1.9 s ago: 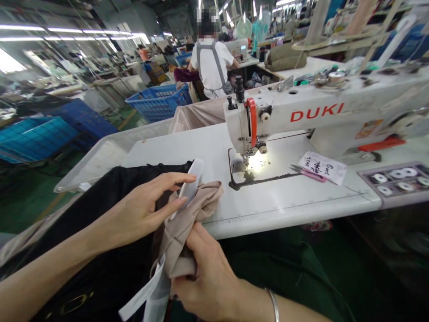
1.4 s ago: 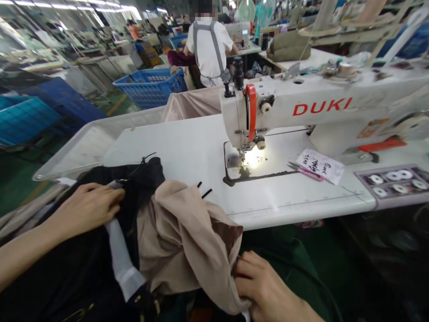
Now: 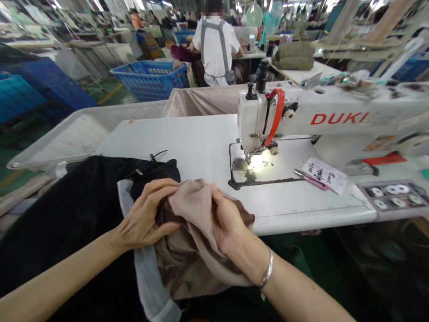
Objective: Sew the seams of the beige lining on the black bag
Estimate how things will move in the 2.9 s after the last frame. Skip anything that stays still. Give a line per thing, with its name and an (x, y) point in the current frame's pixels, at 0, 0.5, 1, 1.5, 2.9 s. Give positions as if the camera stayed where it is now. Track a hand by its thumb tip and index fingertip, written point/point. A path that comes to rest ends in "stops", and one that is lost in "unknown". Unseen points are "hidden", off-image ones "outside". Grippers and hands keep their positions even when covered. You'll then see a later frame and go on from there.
black bag with beige lining: (164, 246) (172, 231) (176, 224) (166, 199) (171, 208)
left hand: (179, 218)/(179, 188) (176, 208)/(180, 187) (178, 208)/(182, 193) unknown
right hand: (211, 182)/(194, 187) (239, 175)/(230, 177) (231, 170)/(198, 180) (239, 180)/(202, 180) unknown

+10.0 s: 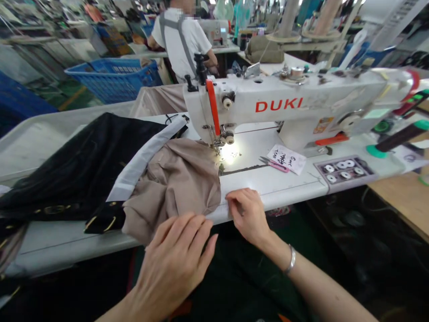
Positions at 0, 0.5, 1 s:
black bag with beige lining: (141, 179) (145, 180) (153, 191)
left hand: (207, 232)/(209, 220) (183, 234)/(196, 221) (197, 237)/(208, 240)
right hand: (234, 201)/(227, 200) (181, 249)/(177, 225) (172, 277)/(178, 270)

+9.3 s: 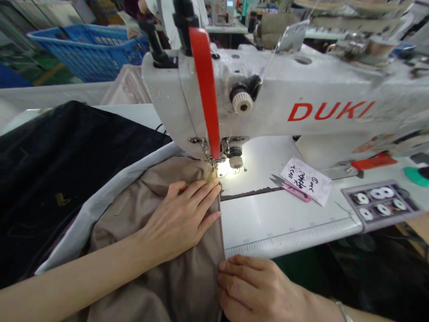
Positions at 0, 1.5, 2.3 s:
black bag with beige lining: (121, 215) (130, 187) (130, 181)
left hand: (217, 210)/(222, 189) (212, 186)/(216, 181) (206, 187)/(213, 185)
right hand: (222, 293)/(218, 295) (222, 251)/(215, 251) (218, 224)/(217, 227)

